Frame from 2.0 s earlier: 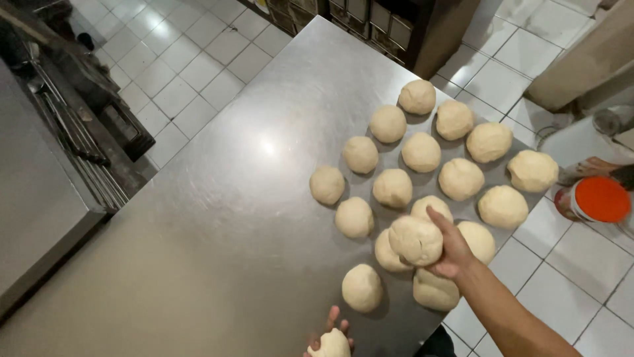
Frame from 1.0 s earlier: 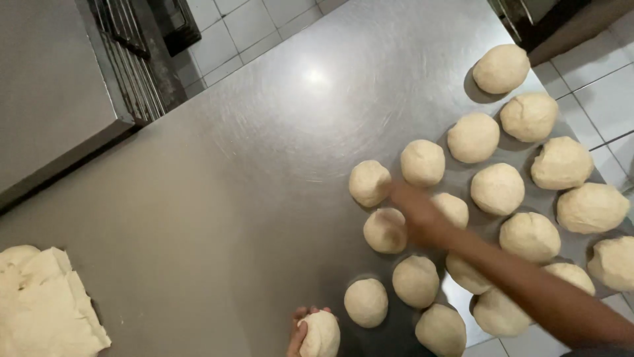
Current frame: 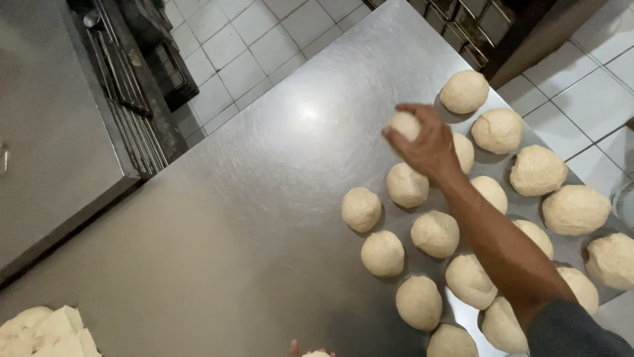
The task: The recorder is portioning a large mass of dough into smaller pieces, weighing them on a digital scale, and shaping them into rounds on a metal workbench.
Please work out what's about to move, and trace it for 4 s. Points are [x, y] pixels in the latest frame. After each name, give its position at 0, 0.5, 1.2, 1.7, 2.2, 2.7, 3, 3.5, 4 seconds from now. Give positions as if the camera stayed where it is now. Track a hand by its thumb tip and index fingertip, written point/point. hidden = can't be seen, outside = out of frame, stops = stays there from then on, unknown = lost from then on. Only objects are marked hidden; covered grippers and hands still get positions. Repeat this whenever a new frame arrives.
round dough ball: [404, 127] [427, 118] [427, 118] [427, 118] hidden hidden hidden hidden hidden
right hand: [383, 137]/[396, 114] [354, 292]/[346, 256] outside outside outside outside outside outside outside

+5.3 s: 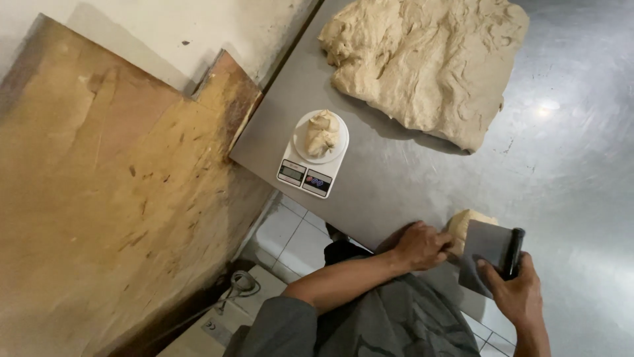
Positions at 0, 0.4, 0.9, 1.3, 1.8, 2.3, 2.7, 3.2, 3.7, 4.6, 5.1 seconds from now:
dough portion: [321, 134] [321, 134] [320, 125] [315, 130] [320, 137] [320, 137] [320, 137] [328, 130] [382, 168] [436, 199] [481, 233]
rough dough lump: [466, 228] [472, 235] [472, 235] [472, 235] [472, 235] [474, 238] [469, 237] stops
metal dough scraper with black handle: [491, 258] [470, 255] [378, 172] [343, 160] [406, 144] [532, 243] [489, 251] [409, 211] [413, 203] stops
left hand: [444, 255]/[449, 244] [429, 243]/[428, 232] [330, 149]/[329, 137] [320, 147]/[318, 140] [405, 218]/[405, 200] [466, 259]/[465, 245] [436, 248]/[443, 233] [344, 138]/[326, 108] [374, 153]/[382, 142] [433, 176]/[445, 193] [487, 245]/[488, 216]
right hand: [482, 261]/[504, 263] [465, 258]/[486, 251] [373, 182]/[392, 173] [334, 163]/[352, 159] [393, 152]/[403, 151] [519, 241]/[540, 237] [479, 249]/[495, 255] [414, 216]/[435, 210] [405, 164]/[402, 154] [458, 228]/[480, 216] [524, 252]/[518, 245]

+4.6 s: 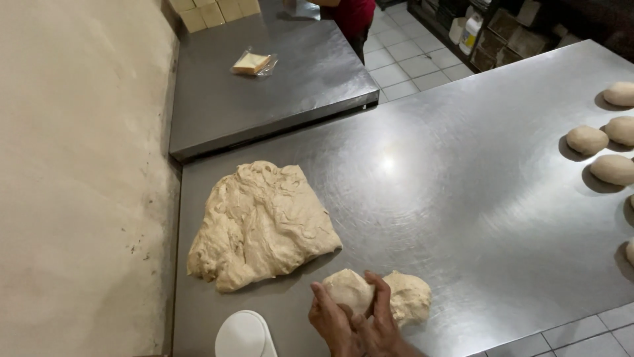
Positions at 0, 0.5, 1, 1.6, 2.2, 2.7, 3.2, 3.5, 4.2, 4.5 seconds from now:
round dough ball: [630, 253] [630, 253] [630, 253] [630, 253] [630, 253] [630, 253] [630, 253] [630, 236] outside outside
dough portion: [348, 292] [392, 286] [371, 320] [368, 334] [471, 313] [573, 243] [556, 257] [560, 254] outside [629, 200]
rough dough lump: [407, 297] [407, 297] [407, 297] [407, 297] [407, 297] [407, 297] [407, 297] [407, 297] [407, 297] [394, 292]
left hand: [316, 286]/[340, 286] [372, 303]/[367, 278] [340, 302]/[359, 292] [348, 328]/[339, 294] [486, 317]/[471, 281] [601, 227]/[578, 209] [573, 225]/[572, 225] [569, 221]/[580, 225] [588, 207]/[565, 182] [424, 274]/[411, 264]
right hand: [353, 307]/[361, 284] [404, 280]/[403, 276] [387, 326]/[376, 308] [394, 343]/[396, 289] [534, 292]/[509, 276] outside/[601, 191] [633, 209]/outside outside outside [548, 183]/[574, 168]

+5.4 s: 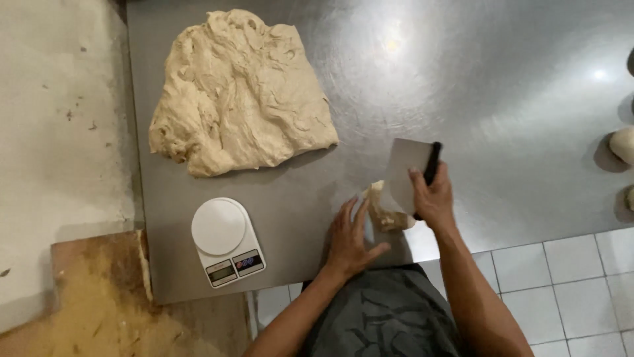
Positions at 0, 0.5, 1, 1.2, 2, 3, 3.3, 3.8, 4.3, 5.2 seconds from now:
dough portion: hidden hidden [377, 211] [310, 208] [221, 222] [226, 216] [217, 214] [220, 216] [224, 213] [224, 213]
rough dough lump: [388, 208] [395, 202] hidden hidden hidden [331, 201] [331, 201] [331, 201] [331, 201] [329, 189]
metal dough scraper with black handle: [412, 177] [414, 190] [393, 187] [401, 190] [405, 190] [291, 223] [241, 229] [234, 216] [353, 150] [423, 163]
left hand: [385, 244]/[368, 202] [394, 228]/[393, 181] [379, 226]/[372, 198] [314, 230]/[293, 190] [352, 259]/[349, 229] [220, 251]/[216, 243] [208, 252]/[201, 248] [214, 252]/[213, 244] [305, 219]/[306, 206] [367, 193]/[367, 178]
right hand: [411, 170]/[421, 167] [410, 200]/[427, 189] [391, 205]/[406, 188] [396, 200]/[413, 183] [398, 188]/[409, 181] [280, 226]/[290, 212] [231, 233]/[236, 216] [228, 236]/[238, 217] [338, 154]/[344, 141] [417, 161]/[431, 155]

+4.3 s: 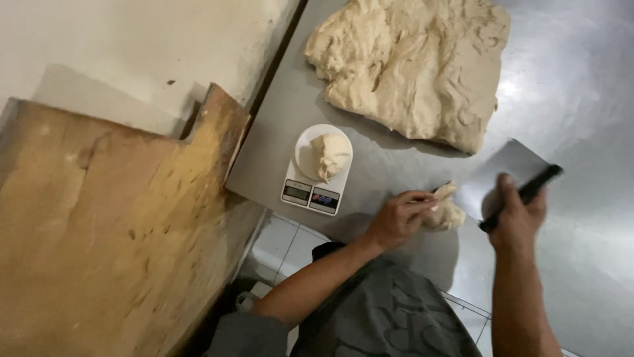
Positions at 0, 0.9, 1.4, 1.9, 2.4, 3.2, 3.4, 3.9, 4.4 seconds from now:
dough portion: [332, 155] [332, 155] [332, 155] [332, 155] [332, 155] [338, 156] [336, 160] [309, 146] hidden
rough dough lump: [443, 210] [452, 201] [451, 204] [440, 211] [441, 205] stops
metal dough scraper with black handle: [507, 183] [534, 232] [473, 224] [510, 238] [439, 225] [417, 215] [412, 213] [435, 232] [543, 298]
left hand: [426, 213]/[435, 203] [485, 227]/[497, 215] [453, 222]/[447, 191] [429, 222]/[430, 207] [418, 217]/[415, 207] [337, 174]/[336, 162] [357, 189]/[333, 152] [310, 134]/[295, 127] unknown
right hand: [498, 178]/[512, 171] [534, 228]/[551, 231] [476, 217]/[491, 220] [507, 229]/[520, 232] [435, 223]/[455, 213] [416, 215]/[436, 204] [412, 217]/[431, 205] [443, 223]/[451, 215] [558, 294]/[550, 289]

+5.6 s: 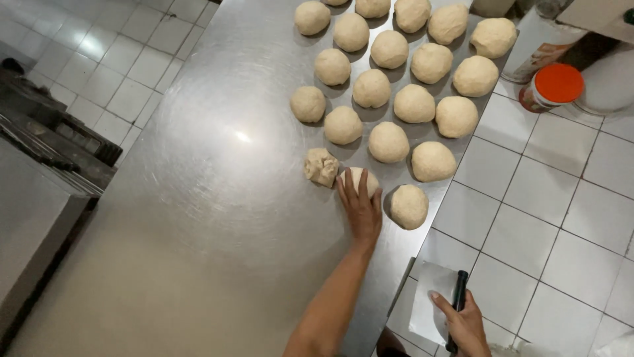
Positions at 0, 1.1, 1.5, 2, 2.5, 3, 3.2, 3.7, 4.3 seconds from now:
dough portion: [359, 184] [363, 167] hidden hidden hidden hidden hidden hidden hidden
metal dough scraper with black handle: [438, 302] [376, 288] outside outside outside outside outside outside outside
left hand: [386, 191]/[369, 171] [269, 341]/[244, 332] outside outside outside outside outside outside outside
right hand: [434, 295]/[448, 293] [366, 292]/[377, 273] outside outside outside outside outside outside outside

